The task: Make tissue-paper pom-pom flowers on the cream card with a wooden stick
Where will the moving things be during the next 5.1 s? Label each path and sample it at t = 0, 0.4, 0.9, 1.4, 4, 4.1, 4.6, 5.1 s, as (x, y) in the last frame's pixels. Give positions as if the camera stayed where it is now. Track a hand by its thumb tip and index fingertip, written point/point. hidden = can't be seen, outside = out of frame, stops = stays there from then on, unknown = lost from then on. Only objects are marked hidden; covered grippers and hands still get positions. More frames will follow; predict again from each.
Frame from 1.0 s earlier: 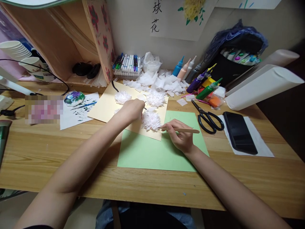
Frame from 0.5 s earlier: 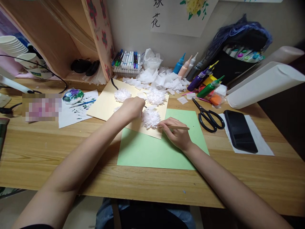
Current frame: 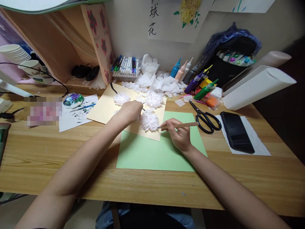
wooden stick: (180, 125) (184, 122) (185, 124) (173, 131) (180, 130) (194, 124) (184, 128) (183, 138)
small white tissue square: hidden hidden hidden hidden hidden hidden (169, 127) (159, 132)
right hand: (166, 122)/(161, 128) (174, 117)/(167, 127) (174, 120)/(166, 128) (160, 128)/(155, 132) (167, 124)/(160, 127) (180, 117)/(170, 117) (173, 127)/(174, 125) (162, 133)/(166, 130)

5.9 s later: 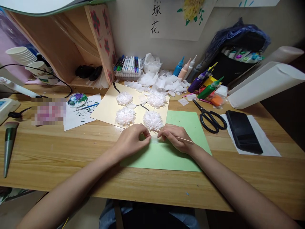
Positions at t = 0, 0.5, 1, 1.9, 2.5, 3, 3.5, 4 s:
wooden stick: (176, 137) (180, 137) (172, 140) (173, 145) (188, 139) (189, 119) (182, 110) (161, 97)
left hand: (149, 138)/(149, 139) (150, 129)/(148, 132) (150, 128)/(148, 130) (146, 131)/(145, 133) (145, 129)/(146, 129) (157, 125)/(157, 110) (145, 128)/(148, 132) (147, 130)/(146, 137)
right hand: (164, 132)/(159, 139) (171, 129)/(162, 137) (162, 134)/(159, 139) (161, 136)/(159, 142) (181, 126)/(171, 138) (187, 111)/(180, 124) (181, 104)/(180, 111) (160, 91)/(157, 106)

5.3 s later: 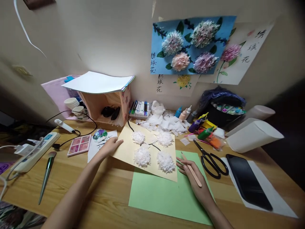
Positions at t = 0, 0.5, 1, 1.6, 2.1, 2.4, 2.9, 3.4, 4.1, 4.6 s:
wooden stick: (191, 169) (217, 147) (221, 133) hidden hidden hidden hidden hidden hidden hidden
cream card with white pom-pom flowers: (147, 150) (158, 127) (159, 123) (140, 144) (139, 146) (138, 146) (137, 145) (134, 144) (141, 150) (150, 156)
white tissue scrap: (145, 146) hidden hidden (140, 140) (142, 142) (151, 129) (148, 128) (171, 131) hidden hidden
left hand: (125, 141)/(121, 145) (126, 128)/(130, 123) (127, 122)/(126, 125) (113, 143)/(117, 142) (114, 147)/(119, 145) (111, 148)/(116, 145) (111, 148)/(116, 146) (107, 148)/(112, 145) (113, 151)/(118, 149) (124, 154)/(128, 152)
right hand: (186, 166)/(181, 163) (201, 147)/(202, 134) (208, 129)/(202, 128) (184, 141)/(178, 138) (144, 139)/(143, 141) (149, 129)/(148, 130) (147, 124)/(146, 126) (171, 130)/(168, 130) (174, 129)/(172, 132) (178, 150)/(179, 152)

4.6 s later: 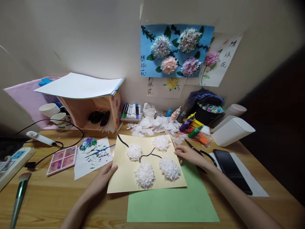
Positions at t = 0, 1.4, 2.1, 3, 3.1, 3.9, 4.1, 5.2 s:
cream card with white pom-pom flowers: (146, 162) (150, 155) stops
thin blue paintbrush: (103, 151) (103, 151) (99, 158) (113, 138) (113, 138) (120, 119) (121, 118) (120, 115)
left hand: (118, 164)/(122, 162) (78, 147)/(78, 149) (82, 146)/(85, 148) (91, 152)/(92, 158) (90, 153)/(91, 159) (91, 155)/(91, 159) (87, 151)/(87, 159) (86, 128)/(87, 129)

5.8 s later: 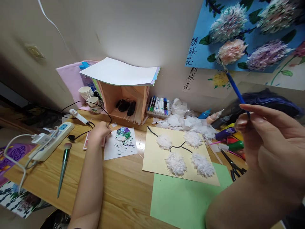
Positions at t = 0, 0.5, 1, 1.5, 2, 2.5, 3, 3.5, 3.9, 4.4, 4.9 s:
thin blue paintbrush: (234, 88) (219, 105) (203, 124) (172, 128) (169, 131) (174, 130) (162, 120) (171, 117) (192, 121) (161, 123) (160, 125)
small flower-shaped paint palette: (123, 134) (124, 134) (128, 128) (134, 125) (134, 125) (134, 125) (126, 120) (129, 121) (143, 126) (129, 119) (129, 119)
left hand: (111, 131)/(110, 133) (119, 135)/(117, 136) (123, 127)/(121, 128) (127, 124)/(124, 126) (128, 125)/(125, 125) (129, 124)/(126, 125) (120, 121)/(118, 121) (124, 122)/(121, 122) (138, 124)/(135, 125) (124, 119)/(121, 119) (124, 119)/(122, 119)

